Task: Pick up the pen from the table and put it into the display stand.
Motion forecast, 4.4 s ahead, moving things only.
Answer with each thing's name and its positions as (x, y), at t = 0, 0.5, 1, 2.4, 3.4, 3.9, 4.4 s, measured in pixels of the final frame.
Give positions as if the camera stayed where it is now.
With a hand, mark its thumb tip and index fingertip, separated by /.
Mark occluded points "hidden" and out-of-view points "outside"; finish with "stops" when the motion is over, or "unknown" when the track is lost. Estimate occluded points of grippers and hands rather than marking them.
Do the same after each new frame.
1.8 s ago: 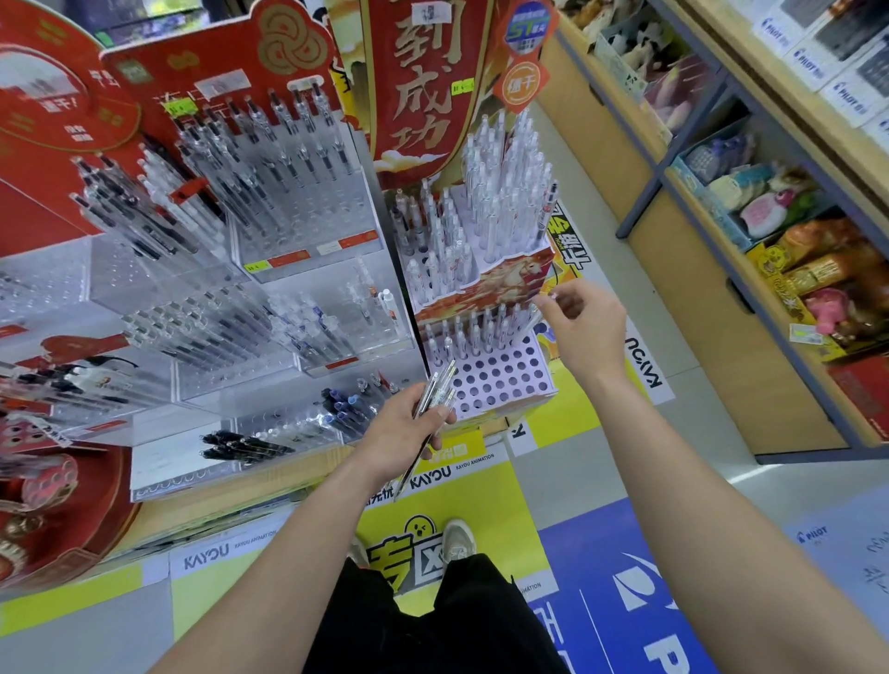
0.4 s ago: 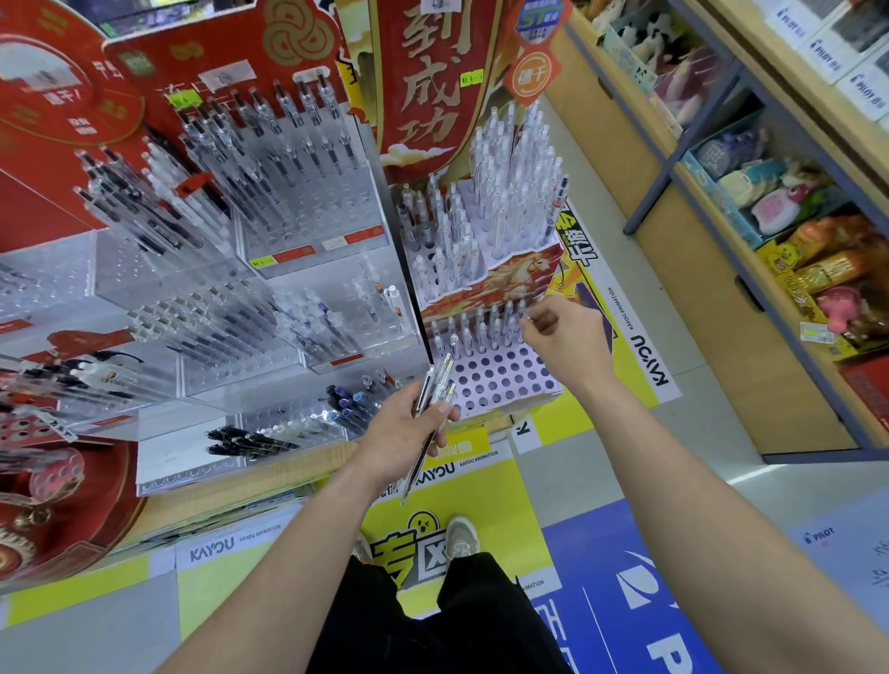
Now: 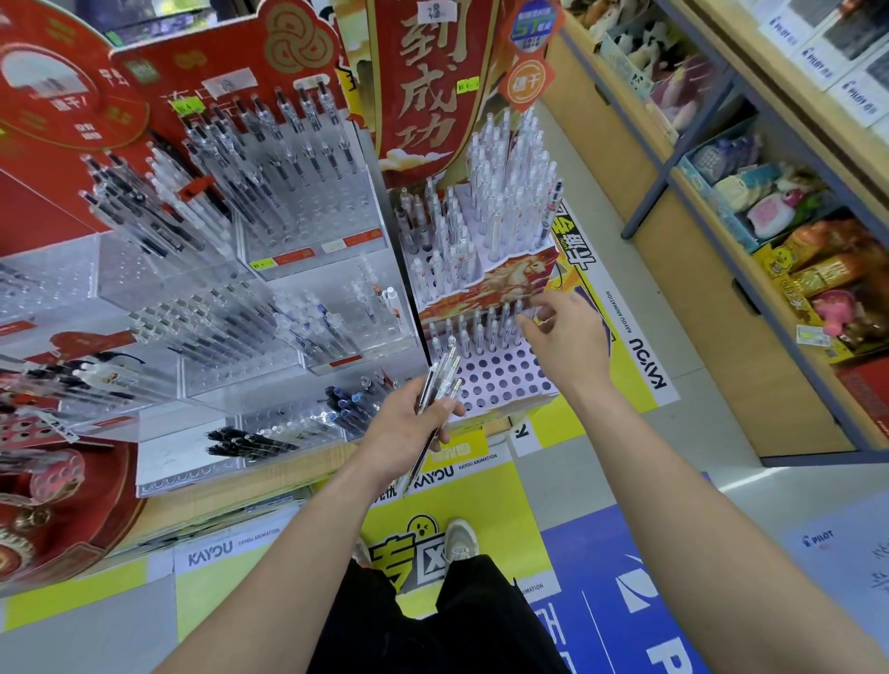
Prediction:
small bunch of clear pens: (436, 393) (439, 396) (441, 405) (456, 383) (440, 395) (404, 383) (308, 372)
white gel pen: hidden (460, 368) (499, 317) (530, 333) hidden hidden hidden
clear pen with dark refill: hidden hidden hidden hidden (463, 359) (434, 352) (330, 295)
left hand: (448, 398)/(455, 396) (458, 400)/(463, 402) (444, 418)/(455, 408) (460, 393)/(468, 387) (450, 403)/(454, 399) (411, 395)/(412, 408) (311, 389)/(331, 407)
right hand: (521, 314)/(529, 306) (439, 368)/(447, 369) (525, 281)/(527, 277) (540, 321)/(537, 313) (484, 322)/(481, 316) (446, 315)/(437, 302) (334, 241)/(336, 217)

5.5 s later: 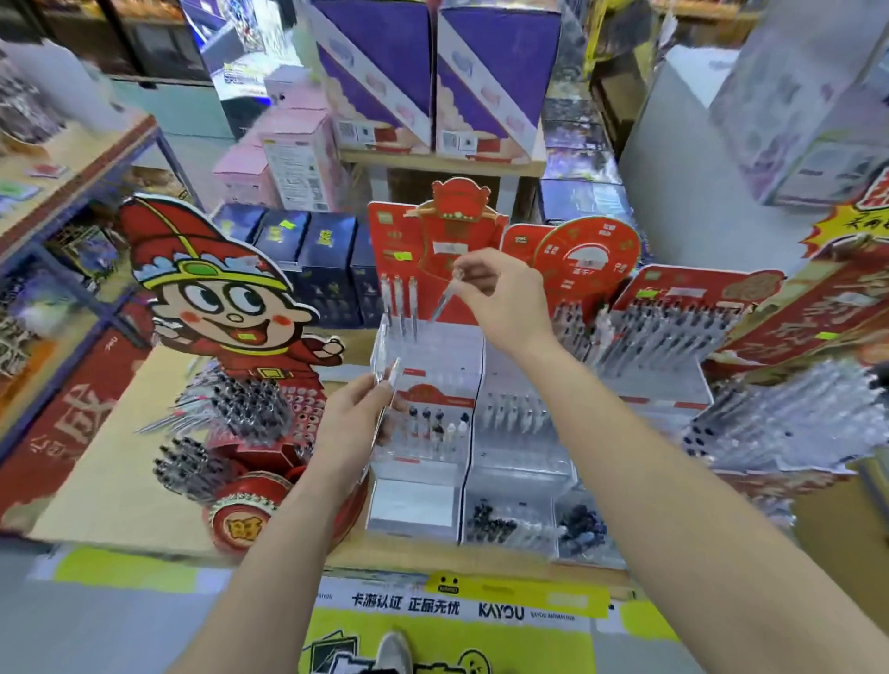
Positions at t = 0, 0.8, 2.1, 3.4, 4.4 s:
clear pen with dark refill: (446, 297) (427, 310) stops
clear pen with dark refill: hidden hidden (423, 347) (439, 310) (437, 308)
clear pen with dark refill: hidden hidden (388, 324) (385, 348) (461, 299)
left hand: (385, 386)/(400, 401) (376, 386)/(387, 383) (384, 353)/(393, 342) (374, 357)/(386, 371) (410, 346)/(407, 332)
right hand: (455, 284)/(453, 269) (434, 284)/(435, 276) (432, 311)/(436, 292) (440, 298)/(440, 280) (462, 286)/(466, 275)

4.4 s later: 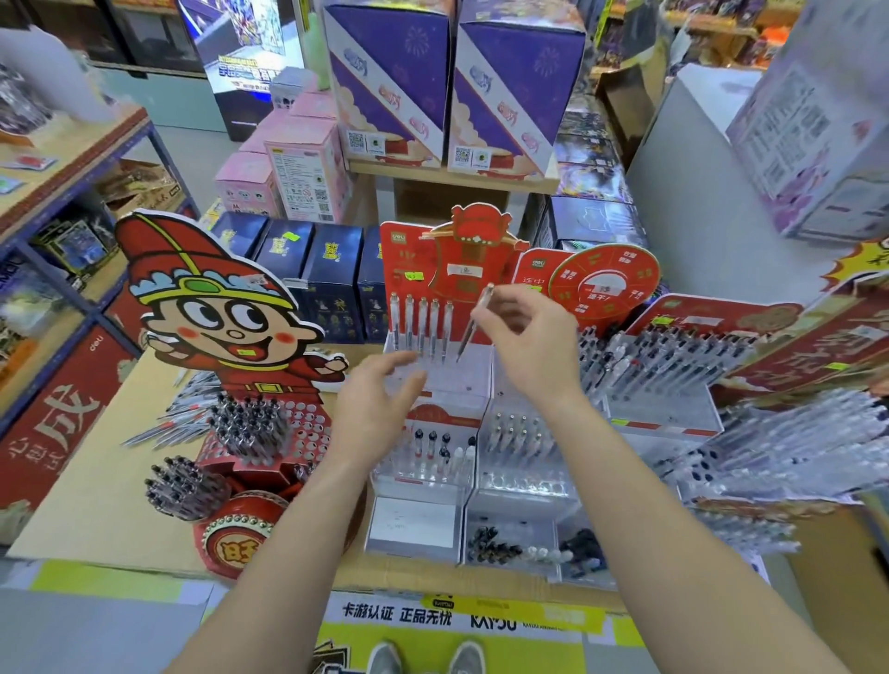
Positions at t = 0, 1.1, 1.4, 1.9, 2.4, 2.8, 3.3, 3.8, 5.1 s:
pile of loose pens: (185, 410) (185, 410) (185, 410) (185, 410) (185, 410) (185, 410) (185, 410) (231, 354) (228, 353)
left hand: (419, 369)/(415, 353) (404, 399)/(405, 366) (406, 400)/(406, 366) (352, 386)/(351, 347) (4, 455)/(14, 388) (23, 431)/(35, 377) (132, 383)/(147, 344) (215, 351)/(243, 326) (190, 361)/(222, 343)
right hand: (476, 310)/(481, 299) (457, 323)/(461, 323) (458, 325)/(463, 325) (396, 383)/(415, 338) (59, 468)/(115, 405) (64, 451)/(117, 411) (151, 435)/(209, 420) (200, 394)/(244, 404) (191, 392)/(235, 393)

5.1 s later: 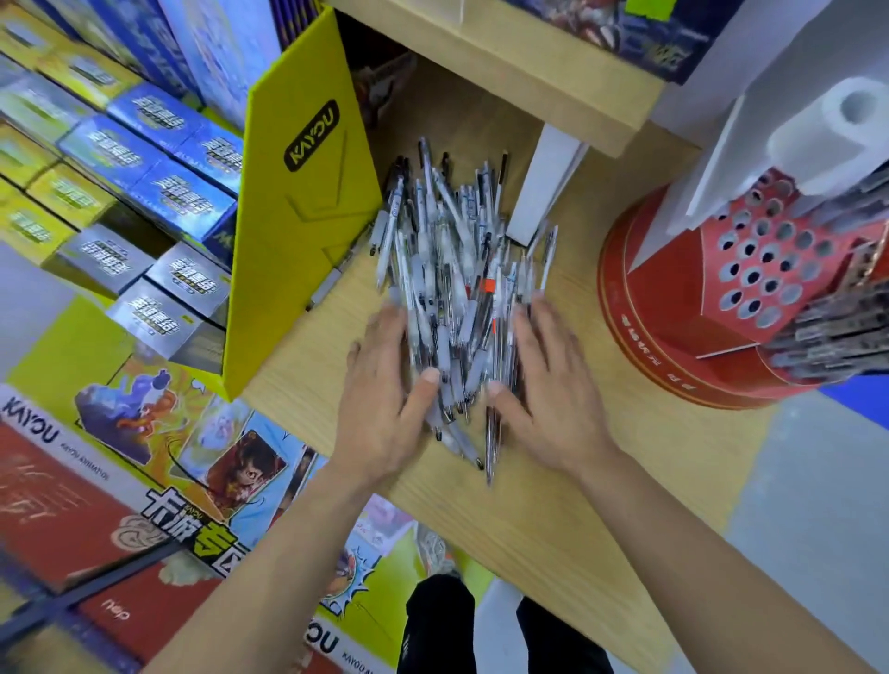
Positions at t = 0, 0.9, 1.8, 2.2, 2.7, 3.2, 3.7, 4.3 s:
large bunch of clear pens: hidden hidden (411, 284) (369, 295) (370, 360) (400, 384) (391, 382) (384, 373)
left hand: (431, 362)/(402, 305) (450, 311)/(405, 271) (440, 271)/(408, 256) (394, 294)/(349, 267) (391, 362)/(391, 357) (417, 401)/(414, 390) (408, 403)/(402, 380) (399, 392)/(394, 375)
right hand: (493, 375)/(524, 307) (469, 330)/(483, 270) (465, 335)/(482, 271) (480, 325)/(495, 268) (448, 315)/(458, 270) (428, 301)/(429, 262) (429, 292)/(415, 266) (427, 305)/(417, 276)

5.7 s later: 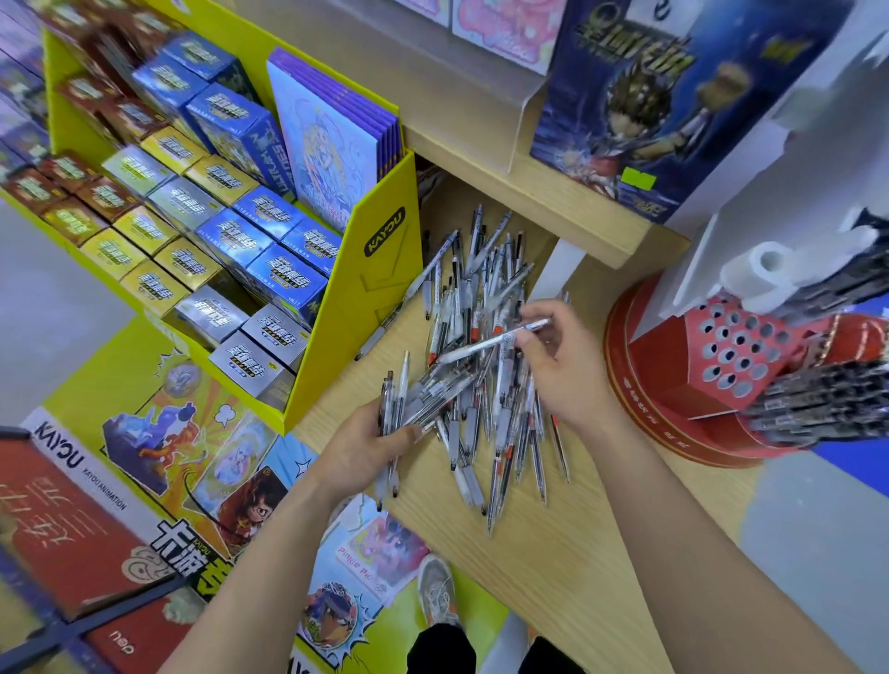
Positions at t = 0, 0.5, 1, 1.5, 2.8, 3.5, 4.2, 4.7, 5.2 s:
large bunch of clear pens: (411, 406) (415, 446) (575, 523) outside outside outside outside outside outside
white gel pen: (493, 341) (557, 401) (809, 492) outside outside outside outside hidden hidden
left hand: (423, 425)/(408, 426) (426, 480)/(408, 501) (601, 552)/(597, 580) outside outside outside outside outside outside
right hand: (519, 329)/(517, 313) (584, 368)/(567, 344) (840, 427)/(835, 406) outside outside outside outside outside outside

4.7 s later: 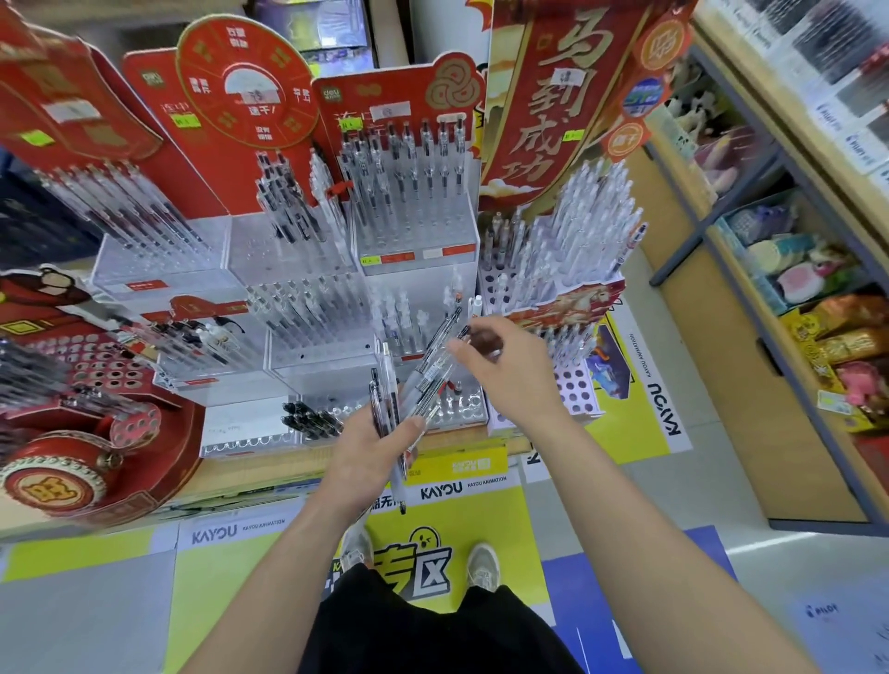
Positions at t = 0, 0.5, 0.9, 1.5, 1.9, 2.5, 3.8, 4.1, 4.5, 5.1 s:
large bunch of clear pens: (406, 392) (394, 387) (380, 378) (376, 373) (333, 391) (98, 397) outside outside outside outside
clear pen with black top: (447, 359) (446, 327) (425, 318) (424, 323) (364, 329) (74, 236) (90, 407) (81, 403) (89, 400) (81, 399)
left hand: (420, 417)/(415, 423) (409, 409)/(406, 426) (396, 391)/(398, 385) (394, 391)/(386, 387) (350, 419)/(336, 431) (116, 415)/(118, 437) outside outside outside outside
right hand: (452, 340)/(461, 333) (457, 298)/(462, 297) (438, 291)/(444, 290) (438, 300)/(447, 297) (376, 300)/(383, 295) (74, 206)/(54, 196) (100, 406)/(92, 397) (87, 401)/(81, 398) (97, 399)/(92, 391) (82, 395)/(90, 378)

